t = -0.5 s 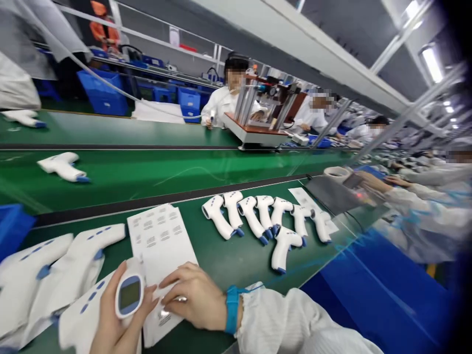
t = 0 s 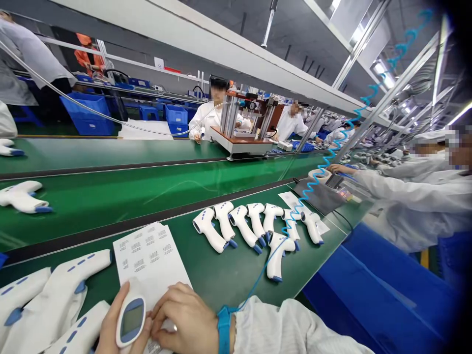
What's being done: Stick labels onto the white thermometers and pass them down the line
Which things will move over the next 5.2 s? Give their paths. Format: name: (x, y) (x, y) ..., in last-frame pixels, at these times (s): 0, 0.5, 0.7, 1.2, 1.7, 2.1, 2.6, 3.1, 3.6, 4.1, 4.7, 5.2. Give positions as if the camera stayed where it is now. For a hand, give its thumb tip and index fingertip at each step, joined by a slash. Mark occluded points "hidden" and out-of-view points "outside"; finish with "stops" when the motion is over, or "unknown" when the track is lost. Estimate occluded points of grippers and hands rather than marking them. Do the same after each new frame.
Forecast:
white infrared thermometer: hidden (124, 325) (119, 328) (133, 342) (135, 341) (134, 342) (134, 340) (131, 343) (128, 344) (92, 345) outside (105, 345)
right hand: (148, 339)/(150, 332) (147, 344)/(151, 343) outside (149, 301)/(151, 310) (146, 299)/(147, 306) (148, 300)/(147, 306) (146, 300)/(145, 306) (150, 299)/(147, 307) (144, 297)/(143, 303) (140, 327)/(145, 332) (130, 315)/(137, 284) (123, 304)/(120, 307)

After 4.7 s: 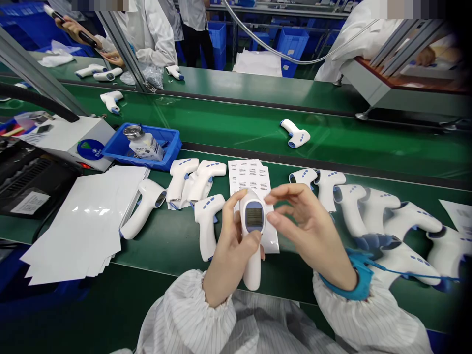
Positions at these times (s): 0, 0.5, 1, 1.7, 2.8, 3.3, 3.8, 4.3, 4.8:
white infrared thermometer: (253, 229) (253, 223) (241, 212) (287, 103) stops
white infrared thermometer: (295, 134) (295, 134) (295, 134) (262, 129) (238, 218) (245, 212) stops
left hand: (260, 226)/(244, 192) (261, 238)/(248, 194) (254, 215)/(227, 185) (262, 232)/(262, 209) (251, 210)/(231, 189) (255, 206)/(237, 186) (256, 207)/(238, 187) (256, 208)/(241, 186) (258, 210)/(243, 186)
right hand: (265, 215)/(270, 197) (259, 205)/(259, 205) (255, 206)/(251, 195) (269, 128)/(276, 126) (253, 242)/(250, 214) (265, 186)/(262, 186) (262, 184)/(261, 186) (266, 221)/(269, 223) (253, 195)/(253, 198)

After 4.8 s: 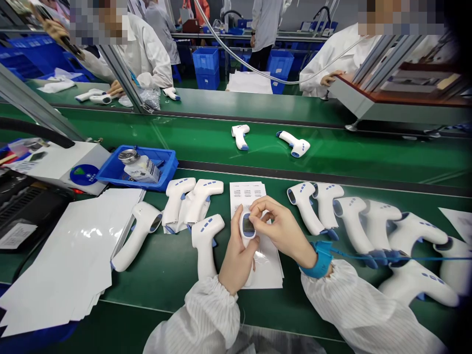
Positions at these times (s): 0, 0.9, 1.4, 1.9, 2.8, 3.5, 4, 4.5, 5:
white infrared thermometer: (248, 236) (249, 235) (248, 235) (237, 229) (267, 119) stops
white infrared thermometer: (294, 144) (294, 144) (294, 144) (294, 144) hidden (248, 246) (246, 244) (245, 242) (249, 240)
left hand: (258, 232)/(241, 206) (257, 235)/(241, 206) (248, 229)/(239, 209) (236, 222)/(219, 201) (263, 244)/(259, 228) (261, 232)/(233, 214) unknown

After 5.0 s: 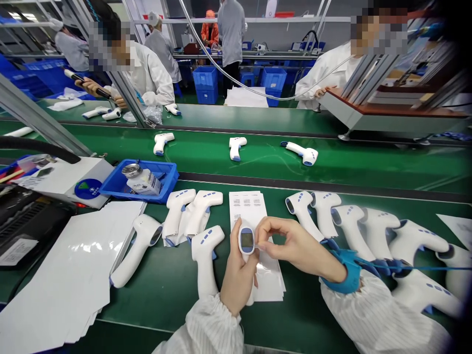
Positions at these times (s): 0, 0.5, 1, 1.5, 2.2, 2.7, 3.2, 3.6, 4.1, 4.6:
white infrared thermometer: (247, 252) (247, 252) (248, 251) (249, 250) (248, 249) (248, 250) (242, 226) (274, 140) (264, 141) (264, 141)
white infrared thermometer: (302, 152) (302, 152) (302, 152) (302, 152) (302, 152) (302, 152) (302, 152) (302, 152) (230, 165) (234, 264)
left hand: (258, 242)/(239, 219) (260, 244)/(243, 219) (259, 244)/(242, 219) (258, 243)/(242, 218) (248, 243)/(238, 223) (257, 256)/(239, 221) (254, 247)/(223, 210) (263, 260)/(260, 236) (232, 245)/(215, 215) (246, 251)/(221, 230)
right hand: (259, 247)/(263, 248) (251, 240)/(251, 240) (251, 231)/(252, 233) (251, 231)/(251, 232) (251, 231)/(249, 233) (245, 226)/(242, 229) (240, 238)/(236, 227) (257, 149)/(263, 144) (241, 174)/(232, 160) (243, 212)/(239, 212)

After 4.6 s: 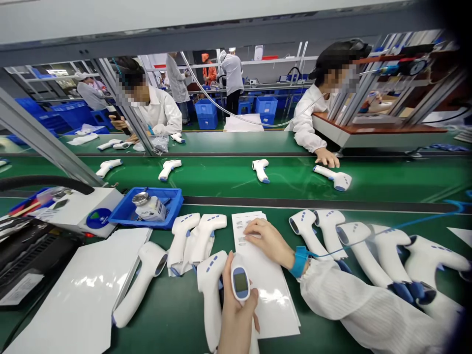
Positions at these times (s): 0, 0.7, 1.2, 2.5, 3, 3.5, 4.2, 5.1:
white infrared thermometer: (242, 293) (243, 298) (248, 288) (249, 286) (250, 285) (252, 286) (245, 255) (222, 173)
white infrared thermometer: (334, 178) (334, 178) (334, 178) (334, 178) (334, 178) (334, 178) (334, 178) (238, 218)
left hand: (254, 278)/(227, 255) (254, 284)/(233, 256) (263, 274)/(241, 248) (261, 292)/(239, 250) (254, 279)/(241, 251) (253, 281)/(241, 252) (256, 271)/(227, 231) (239, 267)/(225, 240)
right hand: (248, 235)/(244, 235) (240, 240)/(244, 242) (259, 287)/(262, 292) (253, 259)/(254, 264) (254, 259)/(255, 263) (252, 255)/(249, 258) (249, 276)/(243, 260) (253, 215)/(239, 200)

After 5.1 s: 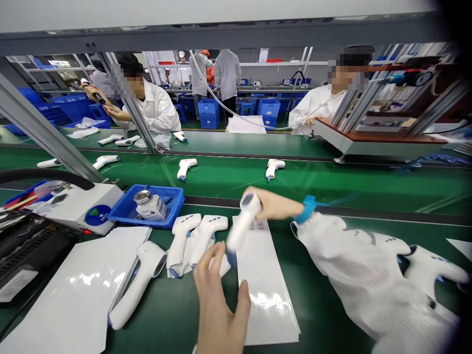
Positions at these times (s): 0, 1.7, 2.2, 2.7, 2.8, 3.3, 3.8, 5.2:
white infrared thermometer: (243, 222) hidden hidden outside (199, 344) (265, 293) stops
right hand: (256, 219)/(242, 203) (294, 293)/(308, 306) unknown

